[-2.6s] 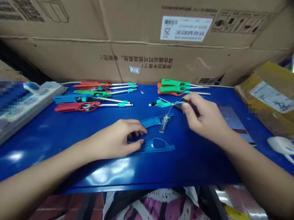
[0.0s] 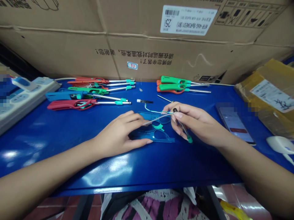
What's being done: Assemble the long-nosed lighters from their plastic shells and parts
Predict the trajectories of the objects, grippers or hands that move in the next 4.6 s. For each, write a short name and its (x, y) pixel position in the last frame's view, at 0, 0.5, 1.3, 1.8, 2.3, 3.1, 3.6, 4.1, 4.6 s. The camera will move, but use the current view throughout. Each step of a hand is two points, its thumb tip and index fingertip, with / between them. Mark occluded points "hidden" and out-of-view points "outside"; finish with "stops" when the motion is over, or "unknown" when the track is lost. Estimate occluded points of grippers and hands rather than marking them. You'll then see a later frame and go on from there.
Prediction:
blue lighter shell half: (154, 136) (151, 139) (151, 139) (151, 139) (151, 139) (151, 139) (151, 139) (149, 132) (152, 134)
metal lighter nozzle with wired igniter: (183, 127) (164, 126) (160, 133) (155, 132) (157, 133) (166, 124) (174, 117) (172, 123) (167, 129)
left hand: (150, 141)/(153, 125) (149, 129)/(151, 124) (149, 137)/(155, 134) (150, 137)/(154, 133) (151, 139)/(156, 135) (150, 142)/(151, 117) (141, 133)/(142, 118) (140, 137)/(145, 124) (151, 138)/(158, 128)
right hand: (174, 112)/(168, 118) (163, 127)/(160, 137) (157, 138)/(155, 133) (158, 135)/(154, 135) (162, 134)/(159, 136) (164, 127)/(162, 126) (172, 121)/(169, 119) (172, 126)/(172, 125) (166, 132)/(162, 130)

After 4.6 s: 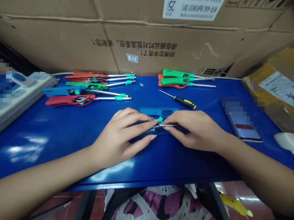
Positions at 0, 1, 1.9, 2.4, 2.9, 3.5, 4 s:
blue lighter shell half: (154, 131) (155, 133) (153, 132) (151, 128) stops
metal lighter nozzle with wired igniter: (170, 125) (156, 128) (161, 129) (174, 126) (181, 122) (181, 125) (169, 126)
left hand: (153, 135)/(160, 124) (151, 137)/(154, 130) (153, 134)/(156, 129) (148, 135)/(155, 125) (146, 133)/(152, 124) stops
right hand: (168, 128)/(164, 127) (164, 131)/(153, 127) (166, 132)/(155, 128) (175, 127)/(169, 129) (178, 124)/(173, 124) (177, 126)/(173, 130) (175, 124)/(168, 129)

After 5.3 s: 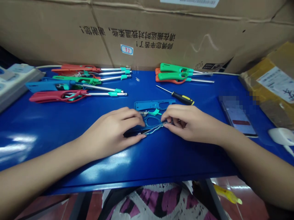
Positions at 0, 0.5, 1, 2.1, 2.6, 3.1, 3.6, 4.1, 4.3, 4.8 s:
metal lighter nozzle with wired igniter: (168, 123) (166, 125) (166, 125) (166, 125) (165, 124) (163, 125) (173, 131) (170, 130) (171, 131) (174, 133)
green plastic trigger: (156, 112) (156, 112) (156, 112) (156, 112) (156, 112) (156, 112) (156, 112) (163, 117) (163, 119) (164, 116)
left hand: (144, 135)/(145, 128) (143, 136)/(142, 132) (143, 135)/(143, 134) (140, 126)/(143, 126) (141, 124)/(145, 121) (139, 124)/(147, 120) (142, 126)/(150, 122) (141, 127)/(149, 124) (142, 128)/(151, 122) (142, 127)/(149, 123)
right hand: (167, 125)/(164, 125) (167, 128)/(165, 128) (167, 128)/(165, 127) (163, 128)/(163, 125) (166, 121)/(169, 123) (163, 123)/(172, 125) (166, 119)/(163, 117) (164, 120)/(164, 117) (164, 123)/(165, 118) (165, 119)/(164, 117)

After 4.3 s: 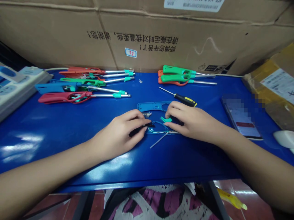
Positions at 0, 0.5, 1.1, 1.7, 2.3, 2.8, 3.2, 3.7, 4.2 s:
metal lighter nozzle with wired igniter: (174, 132) (177, 134) (177, 134) (173, 130) (164, 131) (163, 132) (164, 130) stops
green plastic trigger: (166, 120) (167, 117) (164, 123) (163, 121) (155, 126) stops
right hand: (167, 124)/(167, 119) (168, 120)/(167, 119) (166, 123)/(166, 125) (168, 124)/(173, 127) (164, 129)/(163, 132) (164, 128)/(163, 131) stops

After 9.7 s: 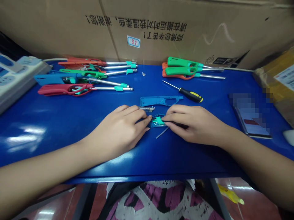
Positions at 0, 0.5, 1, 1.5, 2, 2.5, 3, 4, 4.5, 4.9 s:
blue lighter shell half: (152, 124) (152, 124) (154, 125) (152, 122) (153, 122) (152, 118) stops
metal lighter nozzle with wired igniter: (165, 125) (167, 126) (167, 127) (178, 118) (170, 122) (170, 120) stops
left hand: (149, 128)/(151, 120) (147, 129)/(152, 121) (148, 129)/(161, 121) (143, 128)/(154, 118) (146, 127)/(156, 118) (146, 128)/(157, 124) stops
right hand: (168, 124)/(163, 125) (167, 123)/(168, 122) (164, 125)/(169, 124) (174, 119)/(172, 121) (169, 124)/(170, 126) (169, 120)/(168, 123) (170, 119)/(170, 121) stops

